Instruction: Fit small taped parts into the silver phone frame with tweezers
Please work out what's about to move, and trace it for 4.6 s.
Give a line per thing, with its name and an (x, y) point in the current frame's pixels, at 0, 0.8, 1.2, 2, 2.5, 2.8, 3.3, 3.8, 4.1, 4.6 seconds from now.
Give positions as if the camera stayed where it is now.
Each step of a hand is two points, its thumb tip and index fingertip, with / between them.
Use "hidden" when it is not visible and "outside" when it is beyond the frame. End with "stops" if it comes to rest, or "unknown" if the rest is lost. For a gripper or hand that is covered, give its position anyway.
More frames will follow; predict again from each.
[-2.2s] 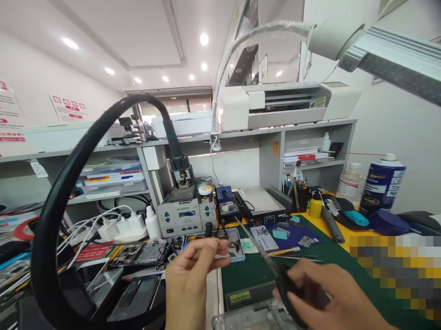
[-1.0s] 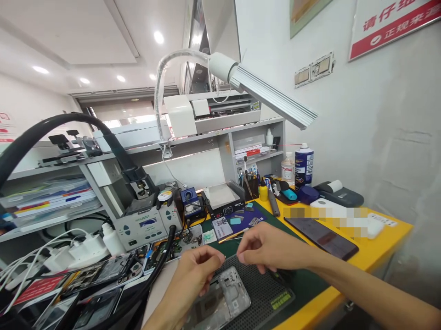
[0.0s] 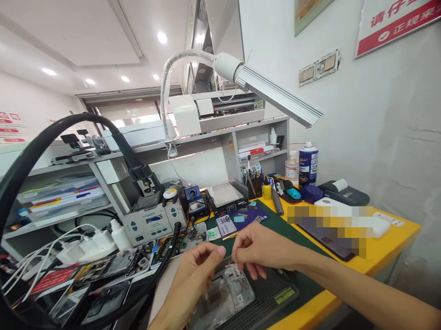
small strip of tape: (229, 256) (241, 253) hidden hidden hidden hidden hidden hidden hidden hidden
left hand: (225, 245)/(224, 260) (190, 237)/(191, 246) unknown
right hand: (231, 260)/(235, 265) (241, 254)/(241, 254) (237, 243)/(240, 247) (237, 239)/(240, 243) stops

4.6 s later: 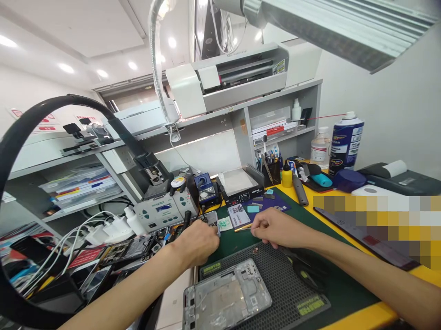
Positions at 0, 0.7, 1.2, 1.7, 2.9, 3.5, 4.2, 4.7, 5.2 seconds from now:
tiny dark phone part: hidden hidden hidden hidden (213, 231) (236, 249) (240, 246) stops
left hand: (209, 255)/(211, 246) (207, 249)/(208, 241) (209, 253)/(210, 244) (211, 250)/(211, 242) (217, 245)/(212, 245) (239, 246)/(237, 257) (241, 244)/(240, 254) (241, 248)/(242, 253) (243, 249)/(247, 255)
right hand: (251, 235)/(253, 236) (251, 234)/(252, 234) (252, 237)/(253, 237) (251, 235)/(253, 236) (250, 232)/(254, 237) (244, 253)/(243, 260) (246, 247)/(246, 249) (246, 250)/(247, 252) (250, 252)/(248, 256)

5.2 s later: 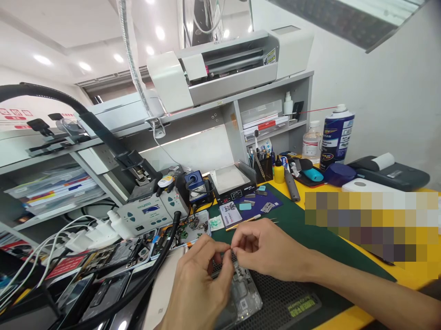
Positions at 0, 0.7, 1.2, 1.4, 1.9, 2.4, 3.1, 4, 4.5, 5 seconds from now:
silver phone frame: (241, 295) (241, 295) (241, 295) (241, 295) (241, 295) (241, 295) (241, 295) (241, 295) (241, 295) (210, 305)
tiny dark phone part: (231, 249) (231, 253) (232, 253) (232, 253) (234, 254) (233, 257) (231, 261) (233, 261) (211, 262) hidden
left hand: (231, 252)/(236, 257) (231, 254)/(236, 265) (231, 254)/(236, 264) (229, 255)/(236, 261) (230, 258)/(238, 260) (230, 257)/(236, 270) (229, 262)/(231, 273) (228, 262)/(231, 269) (210, 261)/(207, 273) outside
right hand: (239, 255)/(237, 259) (239, 259)/(239, 263) (239, 258)/(238, 261) (238, 258)/(238, 263) (240, 260)/(243, 264) (242, 266)/(242, 266) (244, 265)/(240, 265) (244, 266)/(240, 265) (232, 262)/(233, 263) (226, 276)/(231, 274)

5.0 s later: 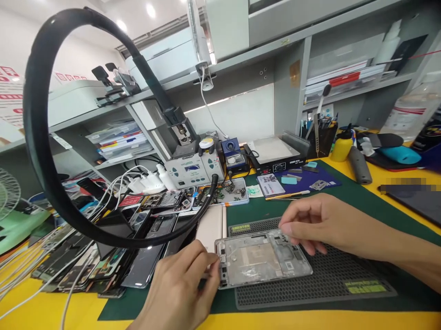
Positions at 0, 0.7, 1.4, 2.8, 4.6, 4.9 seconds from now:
left hand: (212, 263)/(219, 265) (220, 257)/(220, 268) (220, 256)/(220, 273) (221, 262)/(219, 281) (204, 297)/(226, 268) (202, 295)/(224, 263)
right hand: (281, 238)/(285, 237) (287, 226)/(290, 234) (294, 226)/(297, 234) (290, 293)/(262, 231) (289, 292)/(261, 232) (291, 296)/(262, 234)

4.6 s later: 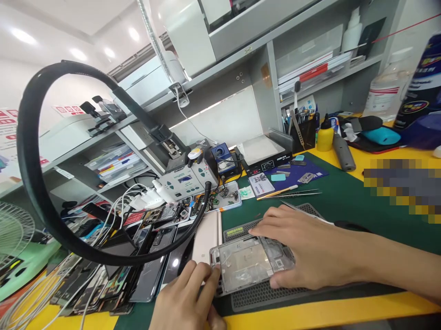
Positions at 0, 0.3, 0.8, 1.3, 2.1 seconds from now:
left hand: (201, 302)/(221, 272) (200, 301)/(218, 268) (205, 306)/(220, 268) (209, 304)/(222, 272) (181, 290)/(190, 274)
right hand: (275, 288)/(250, 234) (276, 292)/(250, 235) (279, 297)/(250, 235) (288, 306)/(249, 232) (278, 303)/(244, 228)

